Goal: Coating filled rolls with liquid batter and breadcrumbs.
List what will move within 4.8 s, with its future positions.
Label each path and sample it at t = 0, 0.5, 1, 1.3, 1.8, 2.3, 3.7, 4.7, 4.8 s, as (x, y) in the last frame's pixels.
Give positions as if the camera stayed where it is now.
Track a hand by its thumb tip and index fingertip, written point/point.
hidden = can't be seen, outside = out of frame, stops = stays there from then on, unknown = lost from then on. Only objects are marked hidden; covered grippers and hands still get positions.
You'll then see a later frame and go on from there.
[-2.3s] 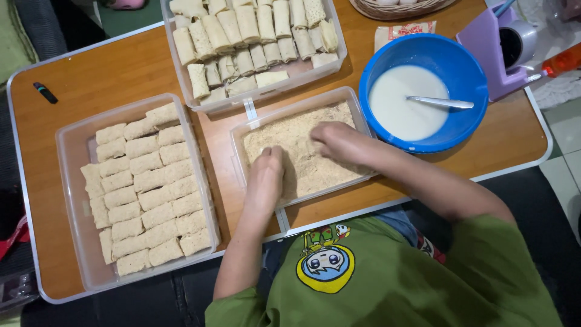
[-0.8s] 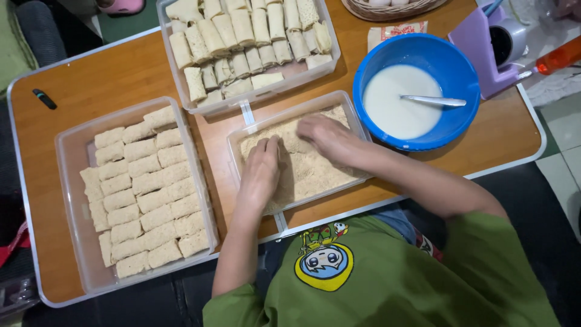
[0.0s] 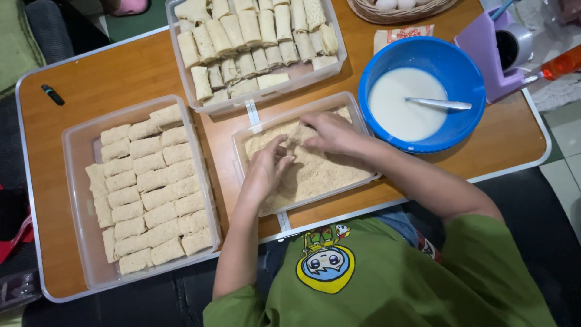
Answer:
breadcrumb-coated roll: (300, 134) (293, 147) (289, 146) (302, 149) (301, 147) (297, 149) (300, 151) (303, 150) (306, 150)
left hand: (293, 157)/(287, 136) (295, 155)/(295, 138) (288, 152)/(284, 141) (300, 155)/(297, 140) (290, 162)/(290, 125) (294, 160)/(289, 119) (291, 161)/(294, 149) (288, 157)/(287, 141) (290, 159)/(289, 141)
right hand: (306, 145)/(303, 124) (301, 156)/(292, 140) (320, 169)/(315, 152) (329, 163)/(325, 163) (306, 139)/(294, 135) (303, 152)/(300, 140) (302, 148)/(303, 141) (323, 159)/(321, 150) (339, 176)/(331, 157)

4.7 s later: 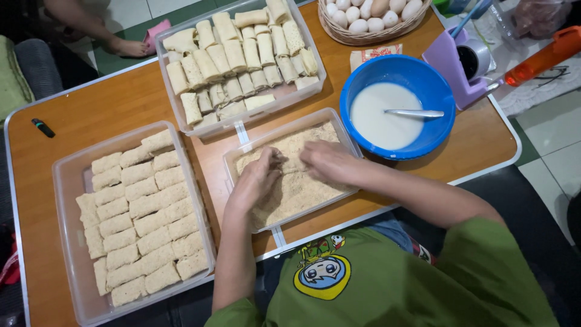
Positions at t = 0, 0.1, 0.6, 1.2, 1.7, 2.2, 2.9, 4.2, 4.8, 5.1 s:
breadcrumb-coated roll: (292, 164) (294, 165) (297, 163) (285, 159) (296, 165) (291, 166) (293, 159) (290, 155) (282, 158) (277, 161)
left hand: (278, 172)/(276, 156) (280, 174)/(278, 156) (281, 170)/(281, 155) (274, 170)/(279, 141) (290, 180)/(287, 152) (288, 181)/(286, 157) (284, 155)/(278, 150) (274, 162)/(274, 154) (269, 176)/(270, 168) (265, 172)/(268, 160)
right hand: (312, 173)/(310, 164) (328, 188)/(320, 171) (313, 159)/(314, 155) (285, 165)/(288, 163) (312, 174)/(296, 153) (307, 166)/(295, 155) (323, 186)/(315, 175) (309, 160)/(311, 157) (293, 159)/(295, 156) (283, 153)/(284, 154)

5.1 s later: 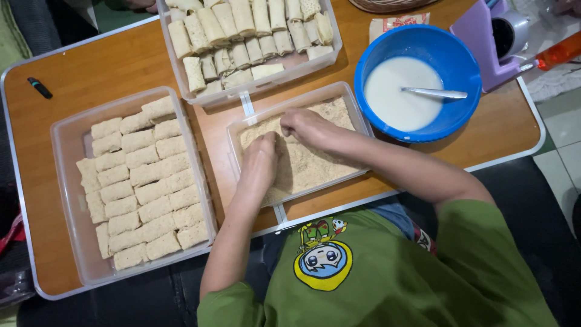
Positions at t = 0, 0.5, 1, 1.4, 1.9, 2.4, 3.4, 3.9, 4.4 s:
left hand: (271, 149)/(275, 137) (274, 146)/(278, 142) (281, 146)/(275, 132) (286, 145)/(281, 136) (284, 146)/(279, 135) (285, 147)/(279, 136) (278, 132)/(287, 136) (280, 138)/(284, 130) (283, 140)/(283, 129)
right hand: (291, 130)/(291, 131) (292, 128)/(291, 123) (302, 141)/(289, 128) (301, 142)/(290, 128) (305, 140)/(294, 128) (312, 152)/(303, 133) (300, 157)/(283, 130) (307, 125)/(299, 127) (297, 136)/(292, 131)

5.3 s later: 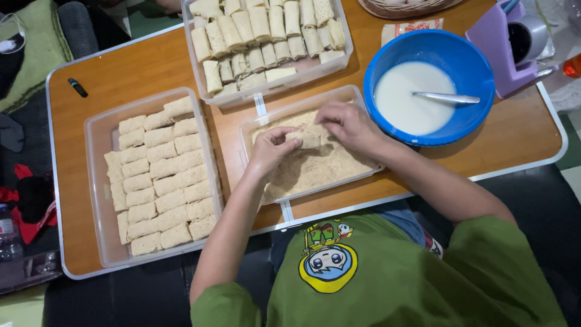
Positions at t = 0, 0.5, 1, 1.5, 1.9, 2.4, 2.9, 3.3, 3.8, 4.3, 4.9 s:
breadcrumb-coated roll: (304, 140) (308, 140) (312, 138) (302, 148) (302, 152) (301, 153) (296, 152) (289, 152) (288, 149) (311, 143) (319, 138)
left hand: (298, 141)/(300, 131) (303, 140)/(305, 130) (305, 139)/(306, 127) (299, 152)/(298, 140) (299, 156)/(298, 144) (298, 156)/(296, 145) (293, 156)/(290, 144) (287, 157)/(283, 145) (287, 155)/(285, 144) (308, 147)/(306, 135) (314, 139)/(314, 129)
right hand: (323, 125)/(318, 122) (318, 138)/(312, 135) (323, 126)/(313, 133) (343, 137)/(331, 131) (336, 142)/(338, 138) (342, 139)/(337, 139) (333, 141)/(330, 129) (346, 119)/(323, 105) (311, 139)/(297, 124) (331, 144)/(320, 136) (334, 130)/(323, 130)

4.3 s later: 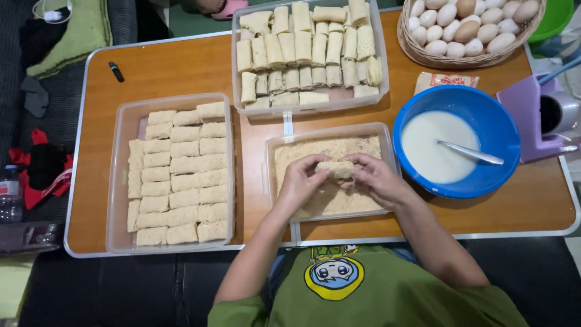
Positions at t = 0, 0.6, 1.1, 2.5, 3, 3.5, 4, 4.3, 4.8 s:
breadcrumb-coated roll: (335, 169) (342, 166) (338, 163) (199, 119) (195, 116) (200, 116) (206, 116) stops
pale filled roll: (334, 47) (334, 47) (334, 47) (334, 47) (334, 47) (334, 47) (334, 47) (334, 47) (342, 33)
left hand: (329, 172)/(329, 160) (336, 165)/(337, 155) (332, 163)/(334, 154) (220, 120)/(220, 117) (220, 121)/(205, 117) (217, 113)/(206, 109) (322, 86)/(319, 79) (342, 75)/(340, 65) (338, 43)/(340, 34)
right hand: (353, 173)/(342, 163) (357, 160)/(346, 158) (349, 163)/(342, 156) (353, 185)/(344, 176) (352, 186)/(344, 176) (361, 180)/(360, 179) (357, 175)/(351, 167) (357, 179)/(354, 174) (358, 181)/(356, 173)

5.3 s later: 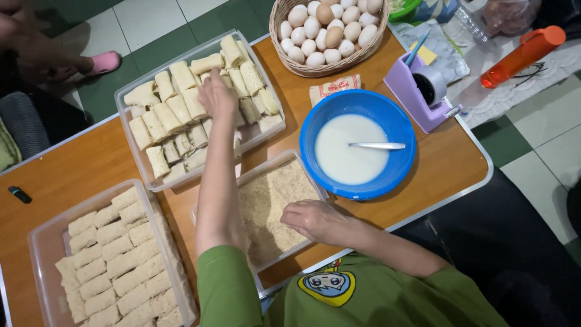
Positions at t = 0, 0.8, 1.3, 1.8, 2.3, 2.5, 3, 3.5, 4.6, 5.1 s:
pale filled roll: (225, 83) (225, 88) (321, 129) (337, 133) (323, 134) stops
metal spoon: (378, 145) (378, 145) (357, 148) (358, 149) (358, 149) (359, 156) (368, 164) (365, 162) (357, 134) (370, 137)
left hand: (226, 92)/(217, 68) (230, 98)/(216, 82) (326, 140)/(324, 108) (338, 135)/(343, 119) (329, 142)/(330, 122) (324, 138)/(323, 116) (321, 138)/(321, 117) (322, 139)/(323, 122) stops
right hand: (289, 229)/(284, 222) (290, 223)/(282, 216) (372, 151)/(366, 147) (358, 151)/(355, 118) (370, 160)/(366, 148) (376, 159)/(365, 157) (389, 159)/(382, 162) (388, 156)/(386, 158) (376, 135)/(370, 133) (399, 138)/(396, 138)

